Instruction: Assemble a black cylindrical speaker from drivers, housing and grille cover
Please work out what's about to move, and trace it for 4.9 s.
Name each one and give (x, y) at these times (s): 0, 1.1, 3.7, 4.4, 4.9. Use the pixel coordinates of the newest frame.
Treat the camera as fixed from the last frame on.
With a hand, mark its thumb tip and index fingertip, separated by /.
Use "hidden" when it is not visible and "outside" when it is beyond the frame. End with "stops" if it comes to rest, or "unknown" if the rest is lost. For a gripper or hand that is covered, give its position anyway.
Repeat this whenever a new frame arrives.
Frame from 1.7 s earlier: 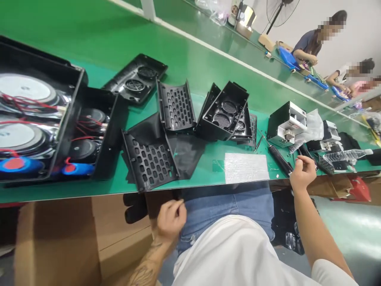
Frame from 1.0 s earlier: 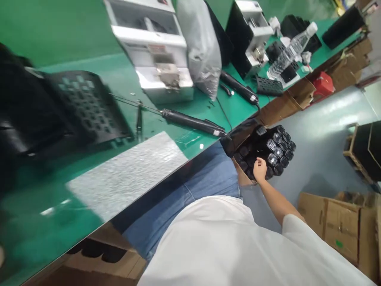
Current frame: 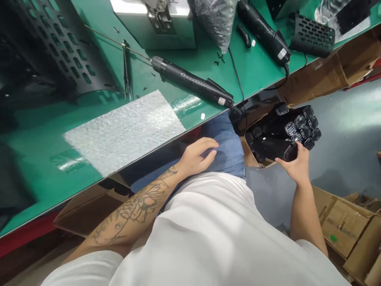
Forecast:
black cylindrical speaker: (280, 149) (129, 178) (271, 138) (261, 140) (263, 141)
left hand: (214, 153)/(218, 148) (116, 217)/(97, 157) (174, 143)/(181, 141) (185, 140)/(185, 133) unknown
right hand: (272, 157)/(292, 143) (199, 182)/(187, 131) (269, 137)/(278, 137) (257, 139)/(267, 135) (274, 111)/(284, 105)

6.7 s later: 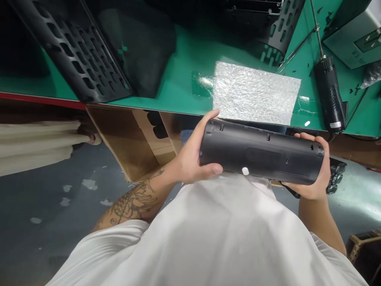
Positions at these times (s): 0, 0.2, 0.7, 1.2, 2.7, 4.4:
black cylindrical speaker: (262, 154) (262, 151) (263, 152) (252, 156) (283, 161) (257, 156)
small white sticker: (245, 171) (243, 169) (240, 170) (230, 170) (281, 148) (242, 165)
left hand: (220, 174)/(217, 109) (216, 176)/(218, 107) (214, 174)/(216, 114) (210, 169)/(211, 121) (245, 156)/(249, 127) (217, 142)/(227, 113)
right hand: (280, 184)/(314, 134) (279, 191)/(316, 133) (284, 188)/(317, 135) (271, 186)/(293, 139) (311, 174)/(297, 148) (274, 184)/(302, 148)

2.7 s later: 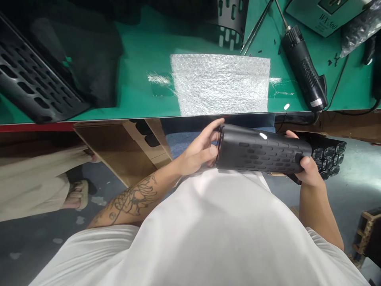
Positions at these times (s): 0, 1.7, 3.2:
black cylindrical speaker: (264, 150) (227, 149) (251, 145)
small white sticker: (263, 136) (216, 161) (293, 165)
left hand: (217, 151)/(227, 120) (172, 142)/(196, 108) (226, 154)/(215, 117)
right hand: (298, 159)/(284, 133) (257, 176)/(277, 132) (301, 171)/(291, 167)

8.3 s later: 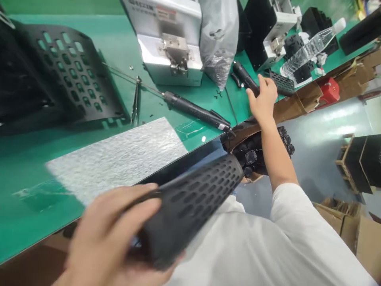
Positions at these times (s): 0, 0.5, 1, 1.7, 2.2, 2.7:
black cylindrical speaker: (188, 207) (269, 194) (260, 175) (250, 170) stops
left hand: (172, 253)/(158, 199) (267, 202)/(289, 185) (208, 167)/(210, 169) (187, 159)/(185, 160) stops
right hand: (248, 93)/(256, 78) (260, 200)/(279, 178) (259, 175)/(266, 174) (248, 169)/(255, 168) (248, 171)/(255, 168) (264, 160)/(270, 157)

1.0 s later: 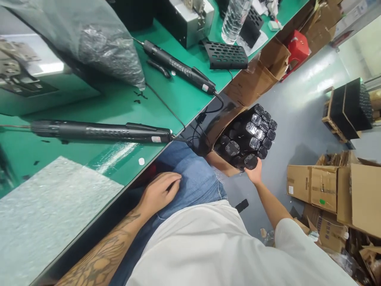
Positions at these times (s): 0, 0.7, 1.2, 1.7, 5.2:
black cylindrical speaker: (248, 160) (238, 158) (239, 158) (240, 157) hidden
black cylindrical speaker: (254, 144) (254, 144) (254, 144) (253, 142) outside
left hand: (176, 180)/(181, 181) (154, 177)/(154, 177) (153, 177)/(154, 178) (153, 177)/(154, 177) outside
right hand: (247, 161)/(254, 157) (236, 158)/(243, 155) (236, 160)/(243, 154) (249, 143)/(254, 138) unknown

